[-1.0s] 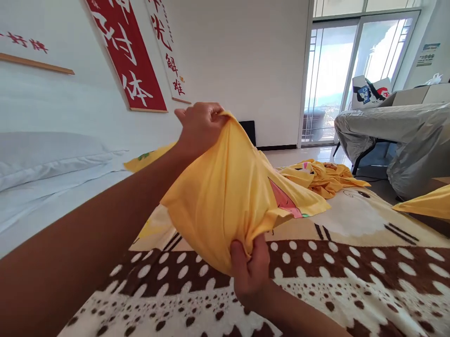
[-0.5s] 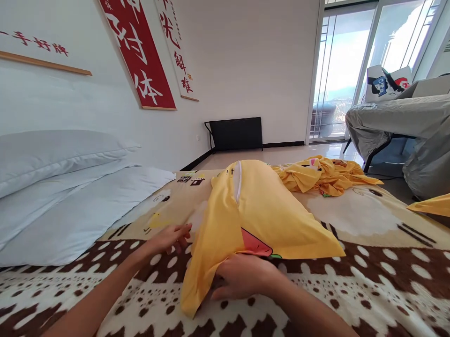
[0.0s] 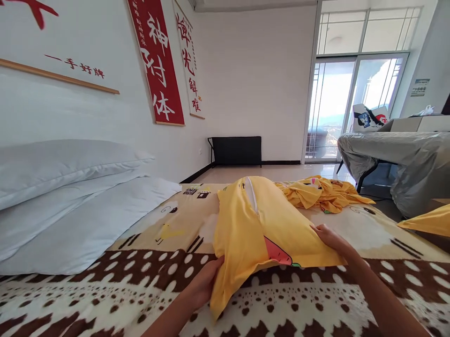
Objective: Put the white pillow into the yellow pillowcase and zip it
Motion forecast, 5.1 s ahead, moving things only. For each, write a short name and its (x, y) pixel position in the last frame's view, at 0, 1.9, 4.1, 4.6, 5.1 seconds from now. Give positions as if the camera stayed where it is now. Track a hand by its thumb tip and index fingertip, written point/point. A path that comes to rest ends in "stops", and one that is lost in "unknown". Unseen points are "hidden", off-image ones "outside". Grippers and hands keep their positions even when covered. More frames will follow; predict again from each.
white pillow in yellow pillowcase: (257, 229) (224, 237) (237, 204) (254, 173) (240, 265)
left hand: (234, 253)/(240, 256) (188, 217)/(183, 220) unknown

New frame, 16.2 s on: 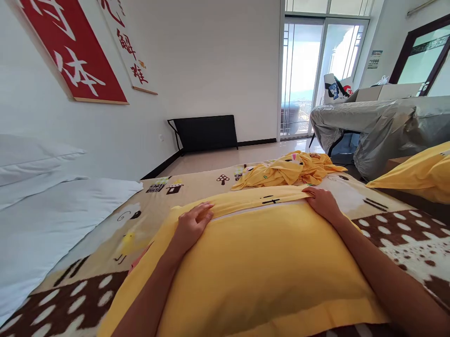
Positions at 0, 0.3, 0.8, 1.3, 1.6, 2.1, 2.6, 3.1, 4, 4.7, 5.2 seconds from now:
white pillow in yellow pillowcase: (253, 255) (259, 271) (257, 269) (243, 206) (238, 208) (252, 200) (260, 197) (260, 195) (261, 197) (261, 196) (257, 197)
left hand: (213, 213)/(215, 208) (201, 230)/(206, 216) (178, 224)/(186, 218) (181, 209)/(186, 213) (192, 212)/(193, 220) (196, 215)/(196, 223) (200, 216)/(204, 218) (202, 212)/(208, 212) (193, 220)/(200, 217) (190, 222)/(195, 219) (198, 218)/(196, 218)
right hand: (309, 199)/(301, 194) (326, 210)/(317, 205) (328, 197)/(324, 199) (334, 186)/(333, 187) (282, 202)/(277, 188) (188, 230)/(187, 236) (195, 225)/(194, 234) (200, 223)/(200, 234) (204, 221)/(202, 228) (211, 218)/(209, 224) (216, 211)/(218, 217)

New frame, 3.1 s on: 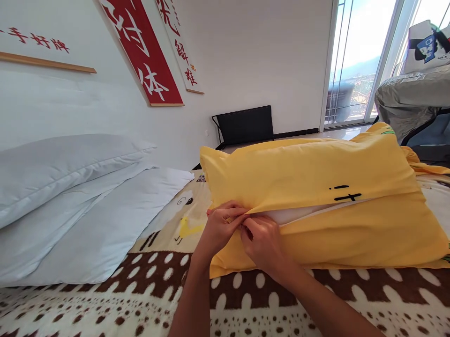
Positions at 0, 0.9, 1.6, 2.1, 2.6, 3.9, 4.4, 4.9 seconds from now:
white pillow in yellow pillowcase: (320, 201) (319, 202) (319, 201) (315, 202) (310, 203) (305, 205) stops
left hand: (247, 213)/(253, 213) (237, 218)/(244, 216) (235, 220)/(239, 218) (242, 217)/(240, 218) (250, 206)/(254, 209) (246, 205)/(245, 216) (267, 219)/(251, 224) (262, 211)/(248, 225)
right hand: (245, 225)/(245, 237) (248, 221)/(247, 229) (256, 219)/(254, 226) (263, 214)/(265, 221) (262, 214)/(264, 221) (263, 215)/(264, 224) (277, 229)/(275, 238) (292, 219)/(294, 231)

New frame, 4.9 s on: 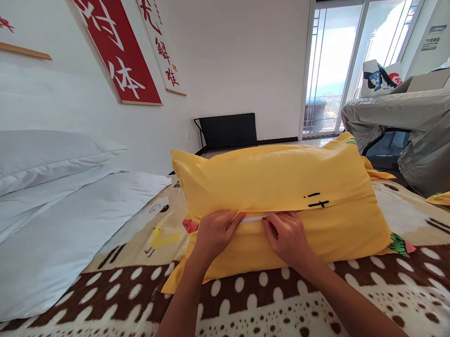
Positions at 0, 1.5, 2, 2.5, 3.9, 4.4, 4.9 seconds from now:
white pillow in yellow pillowcase: (280, 208) (273, 210) (236, 239) (222, 245) (242, 235) (240, 238) (239, 233)
left hand: (242, 215)/(227, 230) (238, 215)/(227, 231) (226, 273)/(213, 307) unknown
right hand: (269, 221)/(271, 232) (300, 201)/(301, 205) (336, 239)/(336, 248) (265, 252)/(259, 262) (267, 242)/(264, 249) (280, 229)/(281, 237) (288, 223)/(289, 230)

